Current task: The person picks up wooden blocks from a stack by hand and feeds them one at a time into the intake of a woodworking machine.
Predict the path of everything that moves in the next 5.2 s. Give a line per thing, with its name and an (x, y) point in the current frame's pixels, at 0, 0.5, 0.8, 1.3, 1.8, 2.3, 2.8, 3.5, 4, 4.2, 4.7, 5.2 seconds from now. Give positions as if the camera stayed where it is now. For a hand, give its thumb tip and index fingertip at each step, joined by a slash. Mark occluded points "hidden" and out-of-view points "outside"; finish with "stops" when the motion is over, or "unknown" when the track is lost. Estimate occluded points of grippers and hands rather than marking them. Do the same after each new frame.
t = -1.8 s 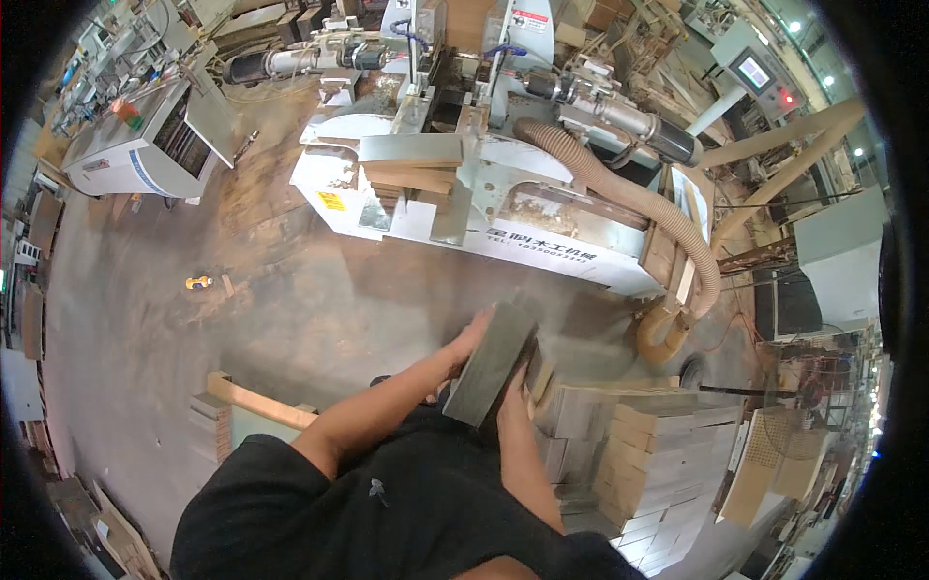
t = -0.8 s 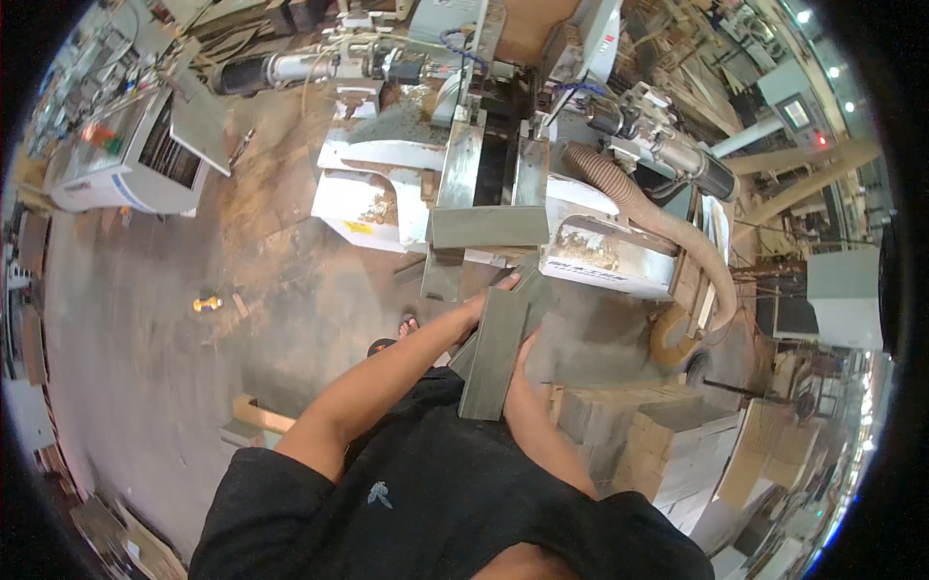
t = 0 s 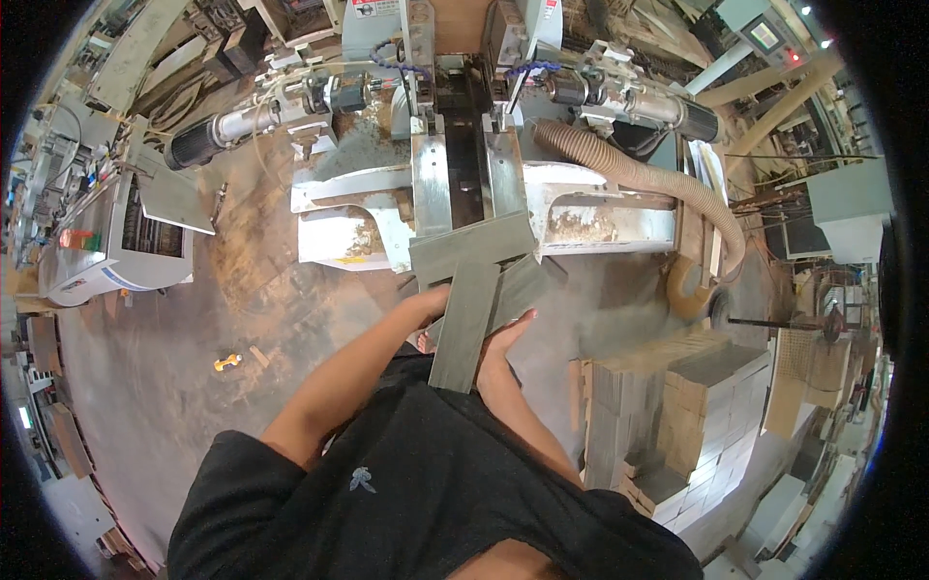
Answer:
stack of grey wooden boards: (482, 312) (478, 289) (478, 280) (476, 280) (483, 283) stops
grey wooden board: (553, 270) (553, 270) (553, 270) (553, 270) (553, 270) (553, 270) (554, 276) (549, 344) (555, 329) (556, 326) (583, 356) (634, 336)
grey wooden board: (413, 282) (413, 282) (413, 282) (413, 282) (413, 282) (413, 282) (412, 277) (408, 320) (431, 333) (430, 330) (531, 359) (594, 339)
left hand: (478, 283)/(484, 300) (448, 314)/(432, 294) (431, 271)/(424, 268) (482, 235)/(469, 219) (263, 243)/(263, 238) (448, 341)/(435, 337) (421, 293)/(401, 278) (421, 349)/(425, 325) (424, 341)/(432, 325) (427, 341)/(426, 327) (534, 361)/(529, 362) (609, 361)/(594, 350)
right hand: (535, 315)/(506, 295) (524, 296)/(497, 274) (519, 292)/(491, 271) (518, 293)/(488, 271) (554, 339)/(528, 329) (543, 320)/(555, 315) (553, 281)/(563, 266) (558, 369)/(542, 371) (563, 350)/(541, 347) (566, 348)/(544, 342) (562, 380)/(569, 372) (599, 384)/(617, 360)

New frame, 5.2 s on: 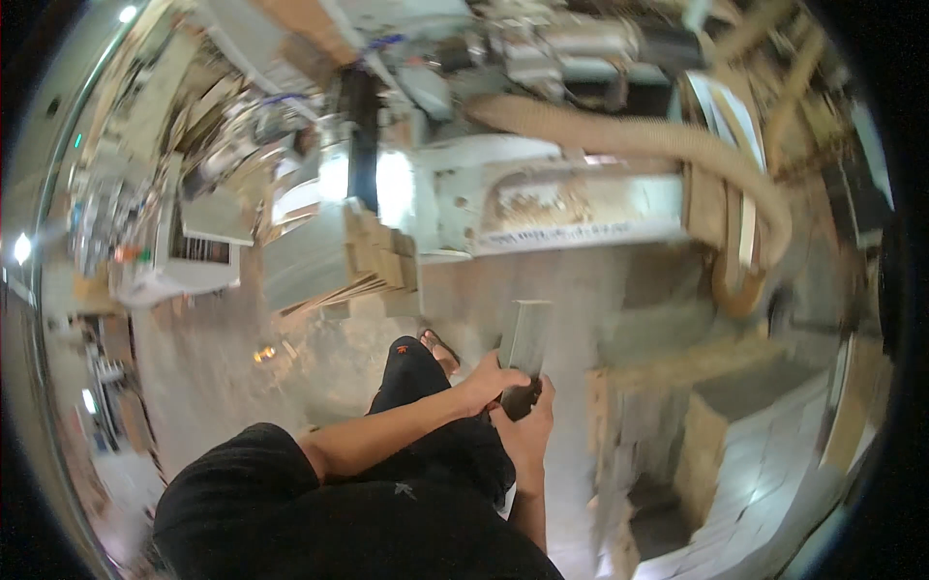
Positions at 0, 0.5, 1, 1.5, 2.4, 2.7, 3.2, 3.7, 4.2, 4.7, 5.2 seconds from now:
grey wooden board: (530, 345) (341, 394) (257, 267) (246, 287) hidden hidden hidden hidden hidden hidden hidden
grey wooden board: (512, 345) (443, 313) (367, 276) (296, 241) hidden hidden hidden hidden hidden hidden hidden
left hand: (524, 376)/(521, 360) (411, 387)/(427, 361) (296, 303)/(272, 260) (302, 323)/(282, 278) (261, 333)/(295, 303) (297, 328)/(339, 293) (300, 319)/(323, 281) (312, 347)/(348, 330) (418, 397)/(434, 404) (514, 335)/(515, 343) (554, 376)/(558, 387)
right hand: (499, 404)/(539, 376) (437, 330)/(438, 283) (342, 217)/(366, 187) (357, 271)/(367, 224) (302, 241)/(319, 235) (307, 226)/(346, 241) (313, 226)/(348, 255) (373, 186)/(383, 193) (682, 109)/(683, 109) unknown

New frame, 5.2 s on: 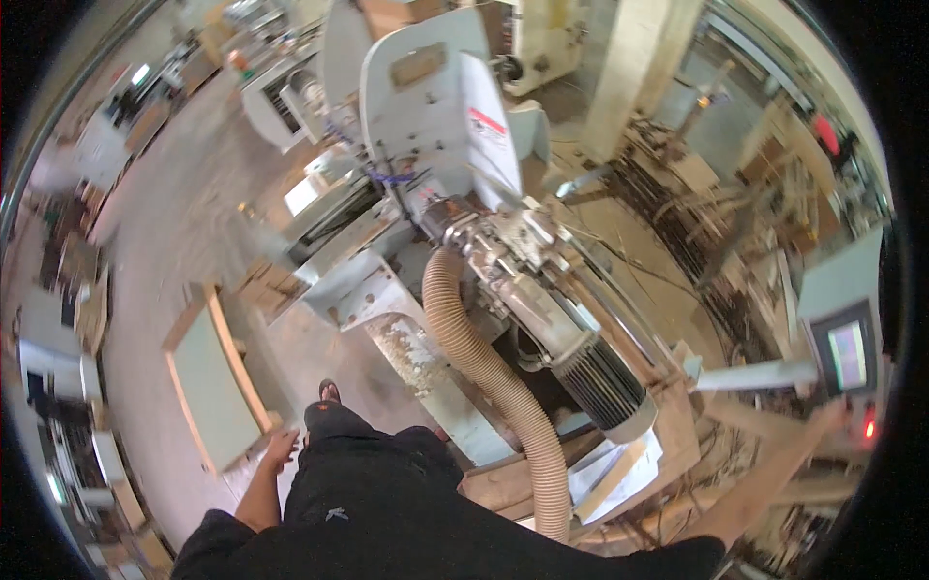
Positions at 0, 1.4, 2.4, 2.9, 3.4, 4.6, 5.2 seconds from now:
stack of grey wooden boards: (266, 278) (266, 278) (266, 278) (268, 272) (263, 279) (251, 271) (248, 268)
grey wooden board: hidden hidden hidden hidden hidden (355, 175) (336, 182)
left hand: (297, 431)/(298, 438) (274, 436)/(282, 439) (240, 221)/(265, 231) (273, 238)/(287, 250) (263, 233)/(286, 246) (240, 273)/(273, 272) (239, 300)/(260, 308)
right hand: (834, 394)/(836, 396) (402, 404)/(406, 408) (315, 283)/(323, 288) (303, 283)/(302, 274) (309, 294)/(311, 289) (288, 240)/(286, 260) (376, 197)/(387, 185)

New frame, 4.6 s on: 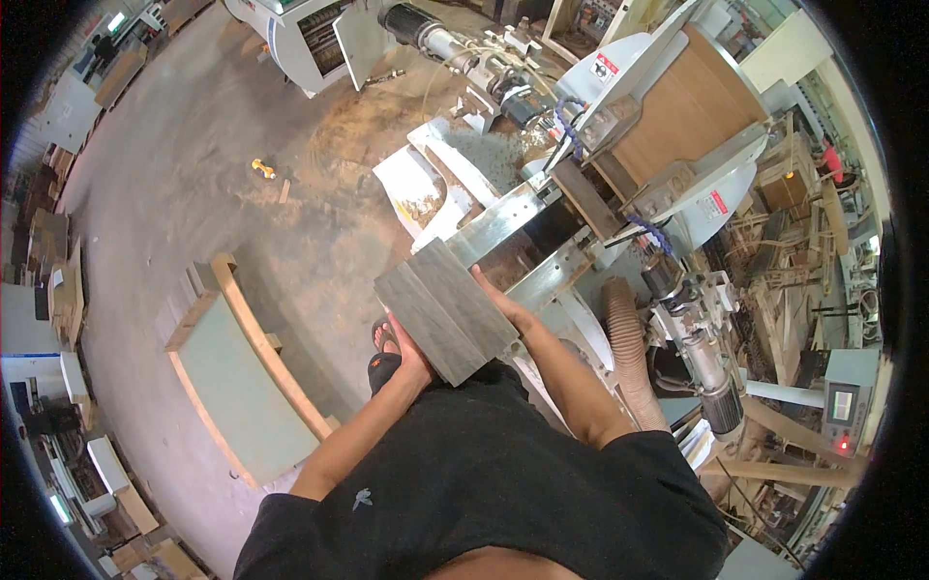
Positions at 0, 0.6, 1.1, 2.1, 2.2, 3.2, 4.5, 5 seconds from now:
grey wooden board: (585, 200) (551, 198) (510, 248) (482, 276) (482, 276) (482, 276) hidden hidden
left hand: (385, 311)/(427, 300) (359, 335)/(376, 334) (374, 416)/(382, 425) (382, 386)/(391, 398) (382, 386)/(392, 398) (337, 400)/(344, 406) (371, 396)/(377, 401) (383, 403)/(390, 413)
right hand: (475, 267)/(446, 283) (566, 214)/(578, 201) (541, 243)/(540, 238) (535, 273)/(535, 280) (534, 272)/(535, 280) (545, 256)/(543, 257) (495, 271)/(496, 264) (484, 275)/(487, 277)

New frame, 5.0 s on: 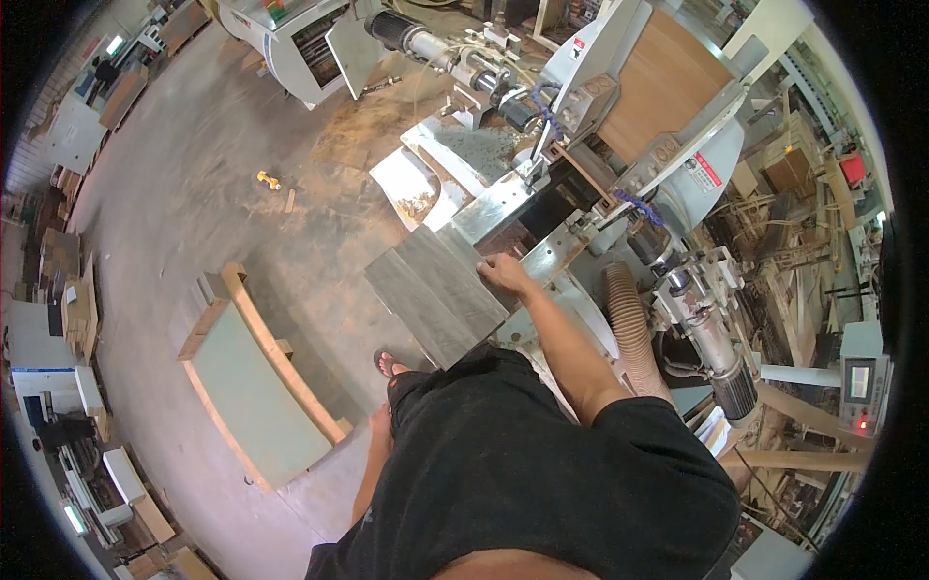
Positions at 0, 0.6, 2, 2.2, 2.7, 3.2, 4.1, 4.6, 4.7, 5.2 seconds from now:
grey wooden board: hidden hidden (559, 200) (555, 200) (539, 205) (481, 268) hidden hidden hidden hidden
right hand: (479, 266)/(483, 268) (479, 269)/(481, 269) (484, 265)/(488, 258) (529, 211)/(542, 196) (543, 201)/(552, 200) (481, 258)/(485, 256) (507, 245)/(504, 249) stops

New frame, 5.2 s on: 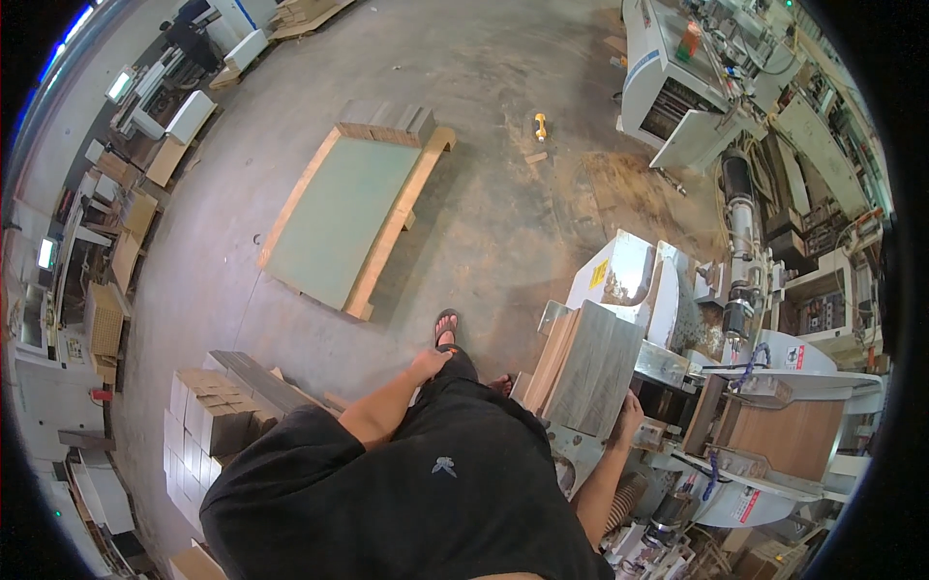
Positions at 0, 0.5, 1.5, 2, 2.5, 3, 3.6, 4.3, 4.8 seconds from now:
grey wooden board: (703, 413) (686, 397) hidden hidden hidden hidden hidden hidden hidden
grey wooden board: hidden hidden hidden hidden hidden hidden (685, 406) (638, 387) (609, 381)
left hand: (451, 356)/(444, 364) (434, 350)/(426, 358) (430, 348)/(427, 352) (421, 406)/(422, 419) (435, 363)/(434, 372) (453, 348)/(448, 358) (433, 343)/(428, 356) (441, 347)/(432, 360) (442, 341)/(439, 347)
right hand: (630, 391)/(625, 389) (679, 399)/(694, 401) unknown

